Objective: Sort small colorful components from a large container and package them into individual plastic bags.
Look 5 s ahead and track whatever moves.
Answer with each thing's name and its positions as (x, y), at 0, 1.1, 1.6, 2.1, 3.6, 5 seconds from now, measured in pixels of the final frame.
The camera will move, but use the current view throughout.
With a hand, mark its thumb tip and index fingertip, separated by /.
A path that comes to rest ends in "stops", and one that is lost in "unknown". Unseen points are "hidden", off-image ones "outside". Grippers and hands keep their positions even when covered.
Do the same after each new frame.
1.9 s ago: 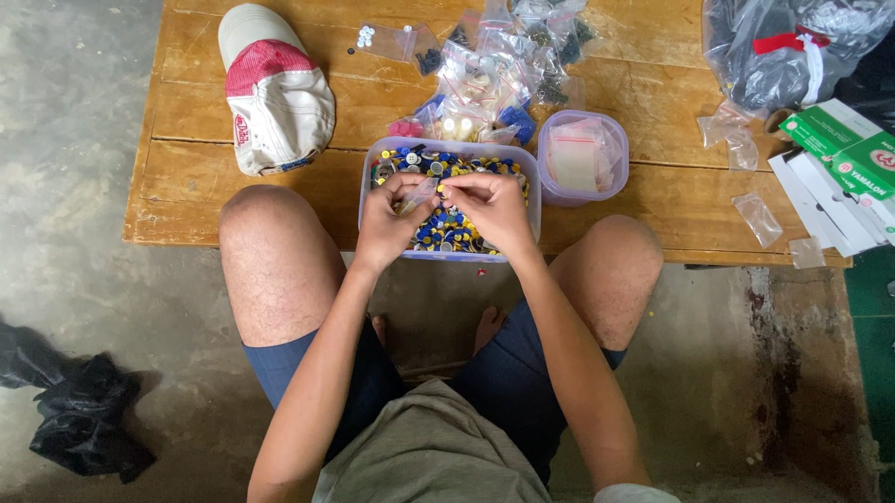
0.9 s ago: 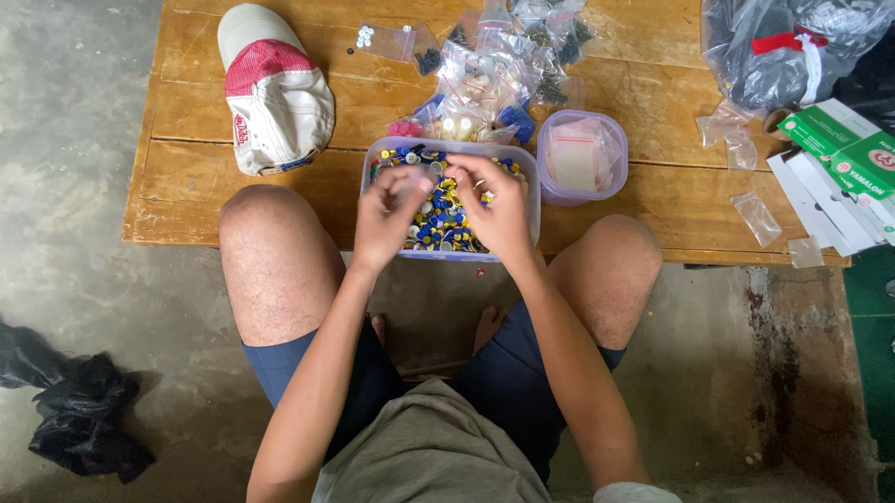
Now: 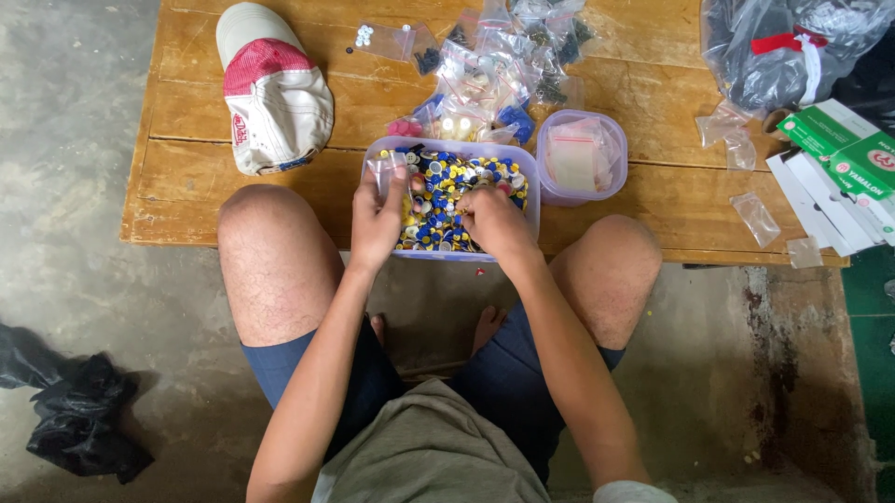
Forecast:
small clear zip bag: (390, 177) (430, 201) (410, 181) (407, 178) (422, 190) (399, 177)
left hand: (401, 169)/(410, 172) (447, 213)/(441, 184) (432, 183)/(410, 151) (429, 181)/(400, 159) (446, 198)/(431, 172) (416, 173)/(397, 150)
right hand: (466, 223)/(457, 214) (456, 186)/(439, 181) (480, 204)/(469, 189) (461, 213)/(455, 210) (466, 182)/(462, 170) (473, 196)/(460, 192)

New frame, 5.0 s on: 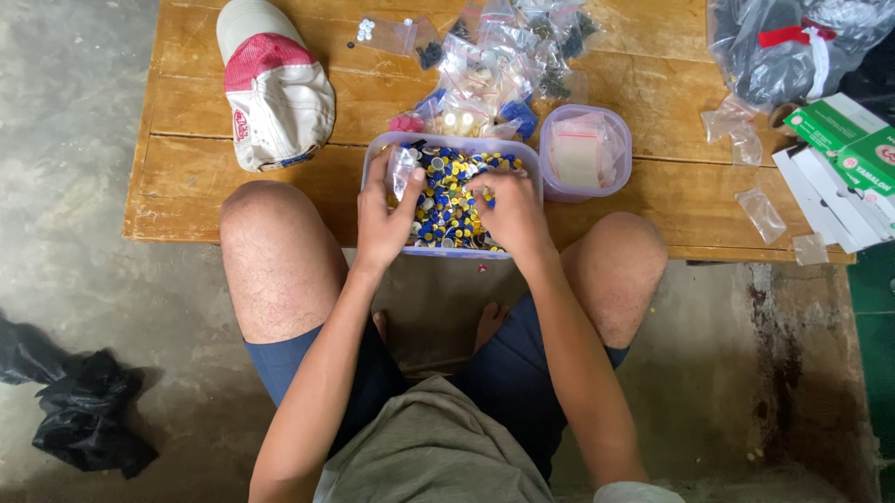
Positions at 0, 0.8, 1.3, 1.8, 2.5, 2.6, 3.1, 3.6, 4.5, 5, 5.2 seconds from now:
small clear zip bag: (403, 173) (419, 185) (431, 186) (390, 170) (387, 173) (391, 172) (402, 172) (392, 172) (406, 184) stops
left hand: (420, 169)/(401, 146) (439, 180)/(431, 179) (449, 186)/(447, 168) (403, 170)/(383, 159) (359, 163)/(398, 161) (362, 157)/(410, 164) (413, 167)/(406, 148) (380, 153)/(400, 142) (435, 188)/(428, 174) stops
right hand: (477, 193)/(464, 188) (456, 176)/(459, 170) (459, 171)/(455, 173) (438, 204)/(427, 196) (467, 187)/(450, 169) (478, 184)/(468, 159) (457, 194)/(445, 177) (458, 215)/(451, 199) (445, 190)/(444, 176) stops

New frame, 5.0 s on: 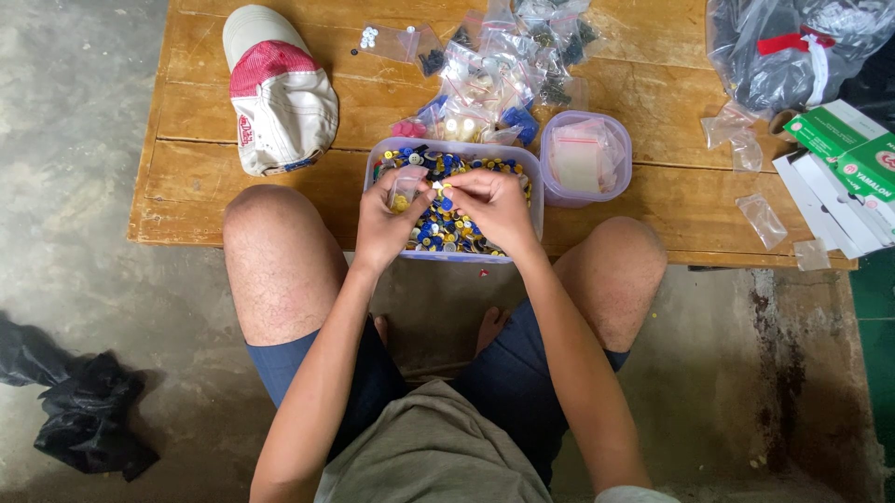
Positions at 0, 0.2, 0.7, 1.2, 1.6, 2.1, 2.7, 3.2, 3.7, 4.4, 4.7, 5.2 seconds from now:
small clear zip bag: (404, 190) (404, 189) (405, 190) (413, 193) (421, 198) (428, 199) (387, 182) (393, 180) (402, 184) stops
small yellow button: (438, 186) (438, 186) (444, 185) (446, 186) (464, 171) (446, 184) hidden hidden hidden hidden hidden hidden
left hand: (435, 191)/(425, 174) (433, 189)/(425, 173) (427, 195)/(422, 170) (440, 199)/(434, 174) (446, 195)/(442, 174) (456, 204)/(451, 178) (364, 164)/(392, 154) (420, 176)/(410, 171) (431, 181)/(419, 171) (433, 190)/(425, 173) (420, 177)/(417, 167) (422, 175)/(417, 165)
right hand: (448, 194)/(444, 181) (446, 192)/(442, 179) (452, 188)/(449, 177) (447, 190)/(446, 180) (461, 178)/(461, 164) (450, 188)/(449, 179) (469, 197)/(453, 179) (449, 223)/(446, 205) (449, 212)/(445, 201) (447, 200)/(437, 187) (466, 197)/(457, 191) (471, 208)/(467, 194)

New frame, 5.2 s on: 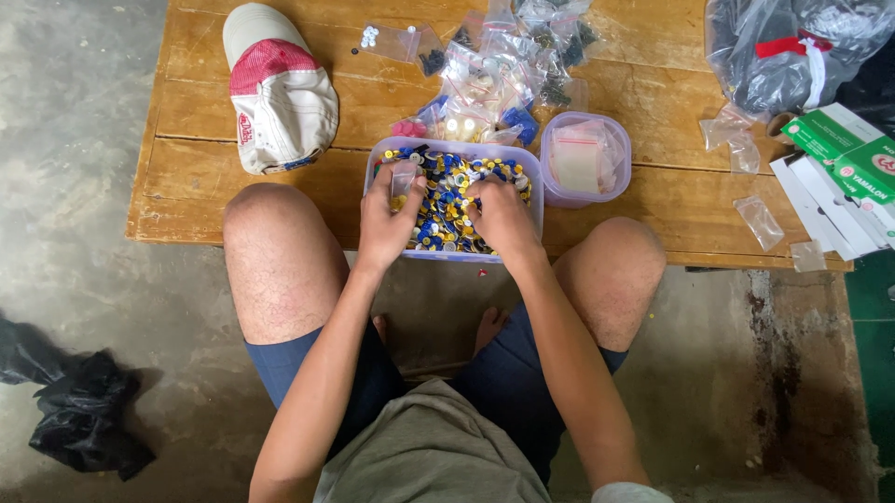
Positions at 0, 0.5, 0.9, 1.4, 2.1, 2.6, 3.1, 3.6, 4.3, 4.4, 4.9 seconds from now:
small clear zip bag: (403, 183) (405, 184) (405, 184) (405, 185) (408, 187) (411, 190) (409, 194) (407, 192) (423, 192) stops
small yellow button: hidden hidden hidden hidden hidden (447, 191) (438, 192) (461, 182) (468, 174) (467, 172) (458, 180)
left hand: (422, 176)/(418, 166) (427, 179)/(421, 169) (427, 181)/(421, 171) (428, 181)/(423, 172) (429, 183)/(423, 174) (433, 193)/(425, 173) (436, 194)/(430, 179) (433, 192)/(432, 181) (440, 189)/(438, 169) (447, 198)/(442, 175) (453, 204)/(442, 174)
right hand: (470, 208)/(467, 195) (471, 202)/(468, 199) (485, 183)/(481, 163) (470, 199)/(471, 188) (470, 205)/(470, 197) (450, 191)/(449, 186) (443, 191)/(441, 184) (448, 186)/(443, 154) (475, 179)/(457, 156) (475, 178)/(455, 152) (456, 188)/(436, 153)

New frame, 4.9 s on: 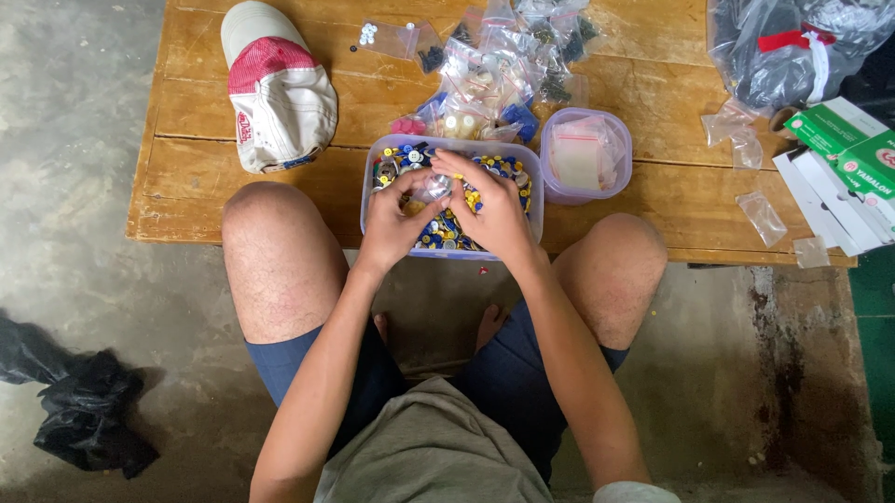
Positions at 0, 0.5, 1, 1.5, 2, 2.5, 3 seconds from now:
small clear zip bag: (428, 191) (428, 194) (395, 177) (424, 143) (423, 152) stops
left hand: (452, 201)/(441, 170) (452, 204)/(439, 174) (374, 160)/(395, 147) (424, 120)/(438, 112) (422, 144)/(431, 130) (425, 147)/(431, 134) (432, 151)/(437, 136)
right hand: (455, 184)/(435, 149) (455, 195)/(440, 136) (469, 214)/(464, 206) (463, 212)/(461, 207) (471, 192)/(464, 188) (480, 199)/(470, 197) (464, 202)/(464, 191)

